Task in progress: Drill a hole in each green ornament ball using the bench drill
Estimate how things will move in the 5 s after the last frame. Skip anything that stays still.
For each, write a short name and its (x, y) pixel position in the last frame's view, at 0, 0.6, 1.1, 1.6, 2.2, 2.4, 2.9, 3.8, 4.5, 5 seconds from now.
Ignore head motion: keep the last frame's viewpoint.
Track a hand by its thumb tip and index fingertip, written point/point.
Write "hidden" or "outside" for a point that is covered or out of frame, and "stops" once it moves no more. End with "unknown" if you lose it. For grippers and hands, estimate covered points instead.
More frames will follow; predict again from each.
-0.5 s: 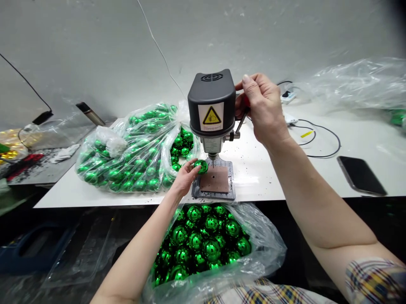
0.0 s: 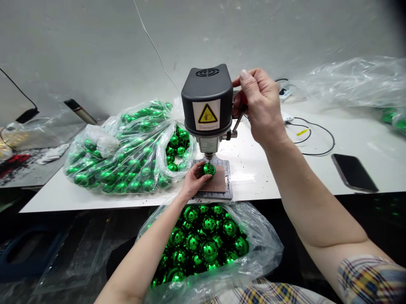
green ornament ball: (209, 170) (211, 173) (210, 173) (210, 173) (201, 215) hidden hidden hidden hidden hidden
green ornament ball: hidden hidden hidden hidden hidden hidden (184, 164) (175, 154) (196, 171) (206, 171)
drill feed lever with red knob: (242, 105) (243, 109) (243, 138) (242, 151) (241, 122) (240, 121) (241, 121) (240, 121) (243, 121) (245, 121)
left hand: (212, 175)/(206, 162) (214, 177)/(207, 168) (215, 177)/(208, 168) (215, 177)/(208, 168) (209, 197)/(201, 194) (177, 162)/(182, 160) (187, 170)/(188, 162) (171, 150)/(173, 149) (200, 172)/(195, 162) (210, 174)/(205, 164)
right hand: (254, 51)/(236, 87) (259, 39)/(247, 99) (242, 121)/(247, 159) (234, 155)/(252, 174) (244, 74)/(248, 119) (247, 76)/(247, 120) (243, 82)/(246, 119) (250, 79)/(247, 117) stops

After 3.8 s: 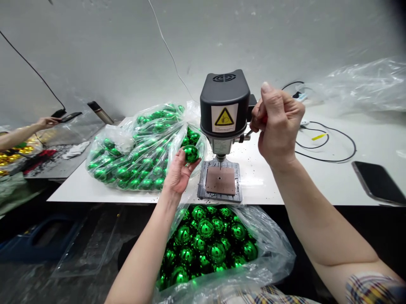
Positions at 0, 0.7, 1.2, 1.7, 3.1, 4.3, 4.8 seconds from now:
green ornament ball: (190, 154) (208, 171) (216, 172) (221, 174) (231, 232) hidden hidden
green ornament ball: hidden hidden hidden hidden hidden (201, 166) (213, 175)
left hand: (185, 150)/(186, 149) (211, 172)/(206, 162) (220, 175)/(215, 165) (226, 180)/(220, 166) (202, 174)/(202, 175) (194, 160)/(201, 163) (216, 177)/(212, 168)
right hand: (269, 84)/(264, 120) (269, 84)/(264, 119) (269, 86)/(264, 119) (264, 86)/(266, 120) (268, 83)/(262, 116) (263, 75)/(262, 111) (265, 75)/(262, 109)

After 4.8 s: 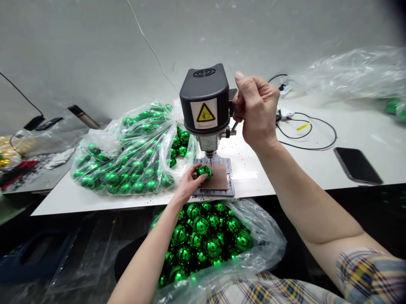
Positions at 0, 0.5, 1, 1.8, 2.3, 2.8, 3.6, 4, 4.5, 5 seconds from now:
green ornament ball: (204, 172) (211, 171) (211, 171) (211, 172) (208, 248) hidden hidden hidden hidden hidden
green ornament ball: hidden hidden hidden hidden hidden hidden (202, 167) (208, 166) (211, 170) (210, 170)
drill feed lever with red knob: (241, 113) (241, 112) (241, 132) (242, 148) (237, 116) (236, 114) (241, 114) (240, 114) (239, 116) (239, 134)
left hand: (207, 174)/(203, 165) (216, 175)/(210, 164) (217, 176)/(210, 164) (218, 175)/(210, 164) (190, 180)/(191, 180) (183, 154)/(186, 146) (203, 169)/(199, 163) (212, 170)/(205, 163) (217, 176)/(209, 167) (218, 176)/(208, 167)
right hand: (240, 69)/(243, 103) (238, 72)/(243, 103) (237, 105)/(244, 140) (232, 147)/(251, 166) (236, 76)/(244, 109) (235, 76)/(243, 109) (242, 75)/(246, 107) (243, 76)/(247, 106) (241, 73)/(246, 107) (236, 116)/(245, 148)

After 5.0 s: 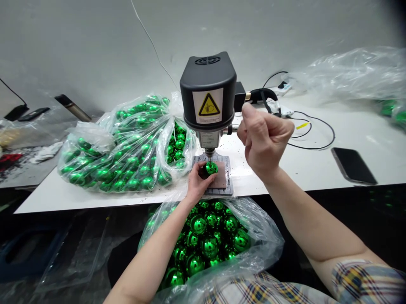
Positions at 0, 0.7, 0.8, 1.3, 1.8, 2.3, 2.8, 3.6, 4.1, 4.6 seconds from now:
green ornament ball: (211, 169) (210, 170) (209, 170) (186, 278) hidden hidden hidden hidden hidden hidden
green ornament ball: hidden hidden hidden hidden (174, 146) (192, 164) (198, 165) (210, 170) (199, 169) (205, 167)
drill feed lever with red knob: (246, 130) (244, 144) (246, 131) (242, 111) (244, 111) stops
left hand: (216, 174)/(207, 164) (216, 174)/(207, 165) (217, 173)/(208, 164) (183, 160)/(184, 160) (172, 140)/(172, 139) (186, 158)/(187, 158) (197, 166)/(194, 159) (215, 175)/(212, 164) (202, 172)/(187, 168) (203, 167)/(199, 161)
right hand: (245, 110)/(251, 146) (234, 146)/(255, 166) (244, 114)/(254, 147) (245, 64)/(249, 104) (245, 66)/(251, 106) (250, 61)/(254, 104) (253, 65)/(252, 103) (253, 62)/(255, 104) (250, 66)/(254, 105) (252, 63)/(254, 105)

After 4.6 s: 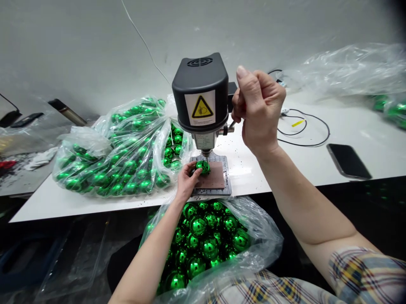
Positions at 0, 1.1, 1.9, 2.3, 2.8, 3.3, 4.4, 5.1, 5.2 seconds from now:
green ornament ball: hidden hidden hidden hidden hidden (161, 148) (207, 169) stops
drill feed lever with red knob: (240, 111) (239, 114) (240, 147) (240, 108) (238, 110) (239, 108) (239, 109) (240, 118) (240, 119)
left hand: (201, 168)/(197, 162) (214, 174)/(205, 163) (213, 174)/(205, 164) (208, 176)/(198, 168) (181, 158)/(182, 158) (165, 146)/(161, 139) (212, 176)/(205, 162) stops
right hand: (242, 65)/(248, 106) (238, 71)/(250, 109) (227, 156)/(250, 170) (241, 57)/(242, 104) (239, 55)/(245, 99) (237, 59)/(245, 101) (242, 59)/(243, 98) (238, 68)/(246, 113) (236, 74)/(247, 115)

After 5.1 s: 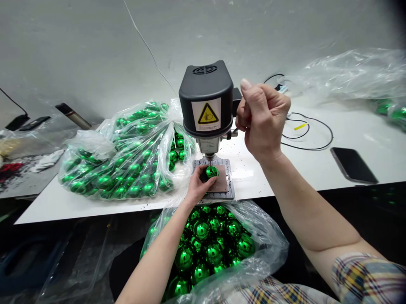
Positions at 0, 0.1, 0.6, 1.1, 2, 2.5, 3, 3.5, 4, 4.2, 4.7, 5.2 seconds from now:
drill feed lever with red knob: (245, 123) (245, 124) (246, 141) (243, 149) (244, 116) (246, 104) (246, 100) (254, 100) stops
wide-open clear plastic bag of green balls: (212, 248) (212, 248) (212, 248) (212, 248) (212, 248) (212, 248) (212, 248) (210, 255) (208, 275) (218, 286) (210, 265) (210, 267)
left hand: (217, 177)/(209, 167) (217, 177)/(209, 167) (217, 178)/(210, 166) (217, 177)/(209, 166) (229, 299)/(227, 259) (225, 286)/(226, 257) (179, 216)/(178, 212) outside outside outside outside outside
right hand: (244, 77)/(251, 118) (243, 83)/(252, 121) (241, 131)/(254, 158) (235, 156)/(256, 170) (257, 65)/(251, 107) (244, 69)/(249, 95) (247, 76)/(244, 86) outside/(261, 285) outside outside (204, 299)/(172, 267) outside/(176, 285)

